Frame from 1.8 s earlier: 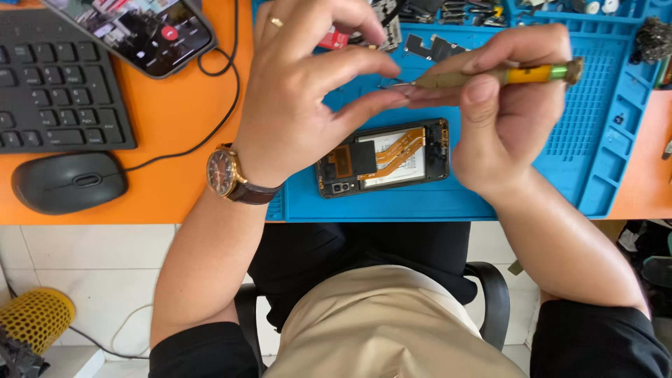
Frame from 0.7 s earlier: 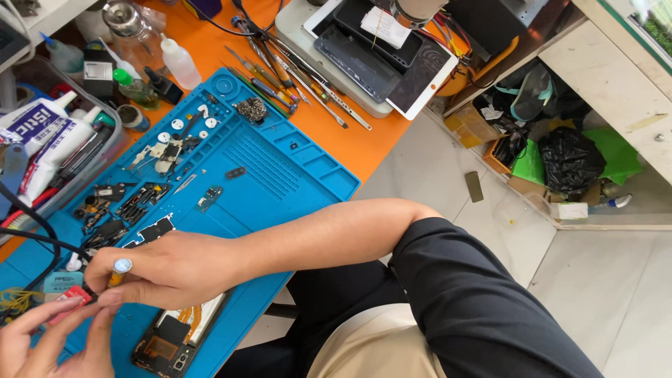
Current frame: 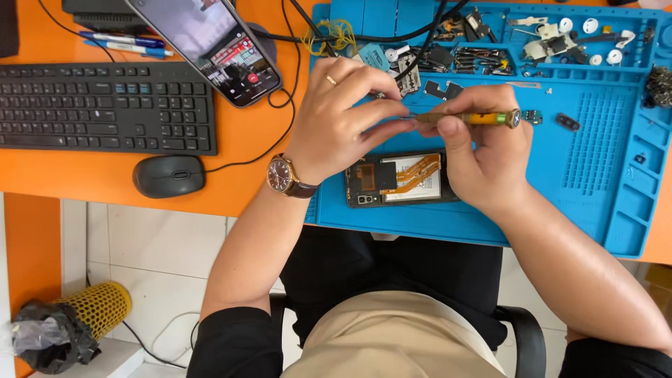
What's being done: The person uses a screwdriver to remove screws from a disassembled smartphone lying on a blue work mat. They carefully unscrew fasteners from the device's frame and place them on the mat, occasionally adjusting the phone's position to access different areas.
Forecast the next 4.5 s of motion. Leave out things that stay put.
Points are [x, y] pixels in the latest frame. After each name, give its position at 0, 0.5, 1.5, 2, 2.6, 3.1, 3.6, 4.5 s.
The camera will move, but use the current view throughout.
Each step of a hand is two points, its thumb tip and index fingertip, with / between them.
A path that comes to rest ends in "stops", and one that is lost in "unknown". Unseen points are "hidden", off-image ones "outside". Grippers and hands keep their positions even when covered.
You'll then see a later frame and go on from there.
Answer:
yellow-green precision screwdriver: [464, 119] [508, 193] [477, 186] [461, 159] [423, 119] [468, 118] [467, 119] [571, 158]
left hand: [416, 123]/[400, 112] [396, 97]/[400, 78] [366, 83]/[384, 74] unknown
right hand: [446, 122]/[458, 108] [491, 189]/[495, 181] [466, 194]/[527, 205] [439, 150]/[446, 146] [407, 120]/[423, 110] [465, 117]/[486, 106] [460, 118]/[480, 109] [564, 158]/[576, 149]

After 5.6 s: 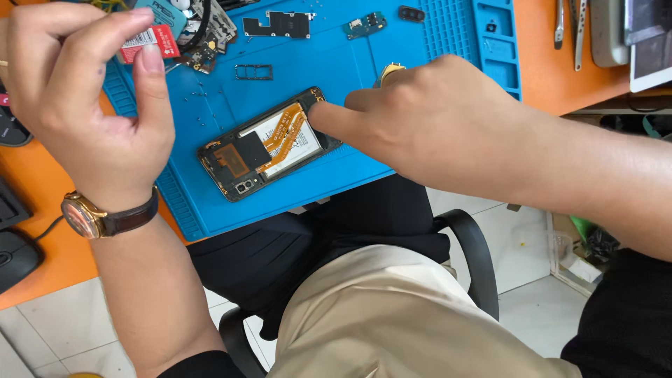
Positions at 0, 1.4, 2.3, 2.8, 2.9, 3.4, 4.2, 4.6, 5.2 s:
yellow-green precision screwdriver: [391, 73] [496, 102] [348, 96] [263, 100] [264, 97] [255, 138] [296, 122] [351, 132] [337, 100]
opened smartphone with orange flex cables: [269, 144] [256, 160] [280, 160] [269, 169] [254, 172] [253, 179] [260, 163] [263, 162] [264, 167]
left hand: [142, 41]/[145, 16] [296, 153]/[276, 127] [242, 180]/[203, 196] [259, 186]/[210, 195] [241, 190]/[194, 206] [225, 177]/[212, 176] [235, 185]/[208, 155] [218, 181]/[213, 159] [220, 178]/[215, 163]
right hand: [391, 103]/[346, 108] [494, 110]/[487, 100] [325, 98]/[329, 88] [244, 105]/[254, 96] [246, 104]/[261, 91] [243, 142]/[264, 124] [279, 129]/[293, 111] [336, 137]/[348, 126] [308, 154]/[300, 149]

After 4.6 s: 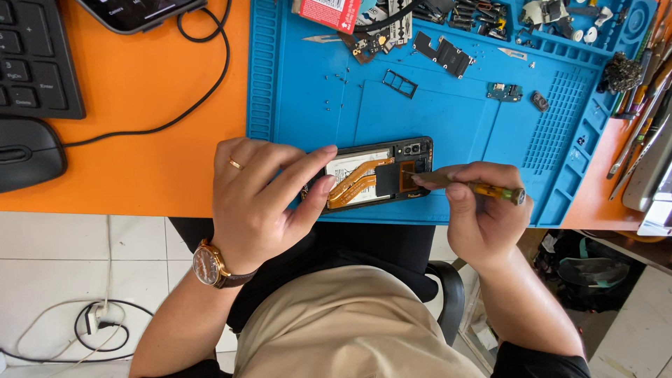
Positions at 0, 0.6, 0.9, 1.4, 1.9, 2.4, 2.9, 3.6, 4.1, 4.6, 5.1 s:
yellow-green precision screwdriver: [469, 186] [491, 159] [418, 180] [432, 177] [440, 94] [488, 117] [458, 193] [477, 211] [494, 202] [485, 197] [469, 211]
opened smartphone with orange flex cables: [368, 174] [365, 181] [357, 185] [355, 184] [369, 177] [375, 177] [386, 177] [384, 176] [382, 173] [375, 171] [368, 158]
left hand: [329, 178]/[331, 152] [327, 175]/[331, 158] [325, 181]/[329, 164] [328, 183]/[330, 164] [366, 212]/[357, 162] [356, 203]/[363, 168] [397, 219]/[396, 210] [398, 214]/[397, 212] [403, 214]/[391, 186] [374, 202]/[372, 179] [370, 192]/[372, 179]
right hand: [457, 185]/[462, 177] [422, 188]/[421, 182] [424, 197]/[450, 194] [417, 210]/[433, 154] [424, 97]/[433, 84] [474, 120]/[468, 108] [466, 197]/[446, 186] [480, 217]/[459, 197] [495, 209]/[477, 188] [477, 197]/[467, 187] [451, 212]/[445, 197]

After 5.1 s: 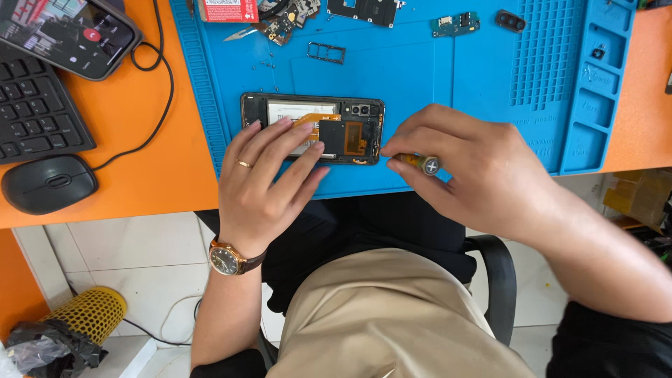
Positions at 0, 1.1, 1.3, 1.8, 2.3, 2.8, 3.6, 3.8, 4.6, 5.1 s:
yellow-green precision screwdriver: [414, 161] [403, 146] [392, 146] [403, 148] [391, 144] [323, 75] [317, 100] [313, 106] [319, 118] [398, 96]
opened smartphone with orange flex cables: [313, 128] [314, 145] [315, 146] [313, 148] [306, 146] [306, 147] stops
left hand: [327, 162]/[320, 148] [326, 185]/[257, 103] [327, 176]/[288, 130] [330, 179]/[277, 96] [313, 178]/[274, 114] [295, 172]/[274, 137] [285, 153]/[271, 142] [283, 155]/[276, 150] [283, 154]/[274, 159] [276, 176]/[273, 145]
right hand: [393, 165]/[385, 150] [394, 162]/[451, 158] [390, 152]/[452, 165] [397, 171]/[431, 147] [389, 150]/[420, 140] [302, 92]/[309, 72] [303, 113]/[304, 102] [302, 121]/[303, 107] [302, 131]/[302, 119] [365, 113]/[374, 84]

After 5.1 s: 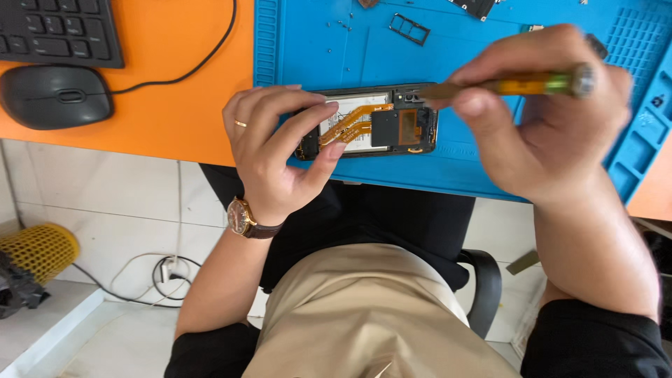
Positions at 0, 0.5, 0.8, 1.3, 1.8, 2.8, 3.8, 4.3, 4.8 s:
yellow-green precision screwdriver: [504, 87] [463, 103] [441, 107] [493, 45] [525, 54] [417, 63] [577, 2] [555, 14] [537, 22]
opened smartphone with orange flex cables: [365, 122] [364, 123] [364, 123] [351, 124] [357, 126] [355, 132] stops
left hand: [338, 143]/[334, 109] [387, 182]/[377, 120] [386, 185]/[376, 120] [373, 185]/[365, 123] [375, 186]/[370, 123] outside [449, 19]/[432, 3] [442, 24]/[422, 11] [443, 32]/[423, 15]
right hand: [465, 97]/[474, 69] [443, 104]/[450, 92] [411, 100]/[414, 96] [419, 88]/[440, 95] [406, 97]/[478, 119] [389, 68]/[397, 57] [570, 9]/outside [543, 22]/outside [510, 28]/outside

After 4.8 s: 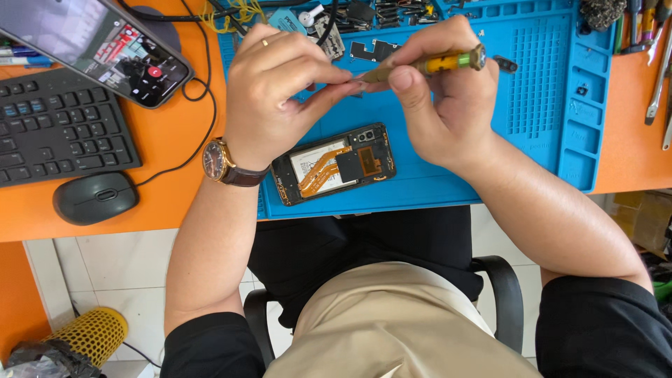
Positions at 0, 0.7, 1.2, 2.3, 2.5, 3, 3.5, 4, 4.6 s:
yellow-green precision screwdriver: [420, 68] [429, 114] [401, 116] [406, 116] [407, 116] [351, 89] [447, 32] [419, 65] [423, 81]
left hand: [364, 86]/[346, 79] [342, 65]/[341, 54] [341, 62]/[341, 50] [320, 80]/[321, 63] [292, 51]/[290, 42] [233, 38]/[227, 12] [326, 68]/[320, 33] [354, 80]/[345, 66] [351, 92]/[344, 78]
right hand: [398, 79]/[400, 57] [406, 121]/[413, 111] [390, 119]/[385, 96] [399, 128]/[397, 141] [393, 123]/[396, 121] [336, 96]/[337, 89] [441, 34]/[438, 20] [410, 75]/[415, 49] [421, 92]/[421, 65]

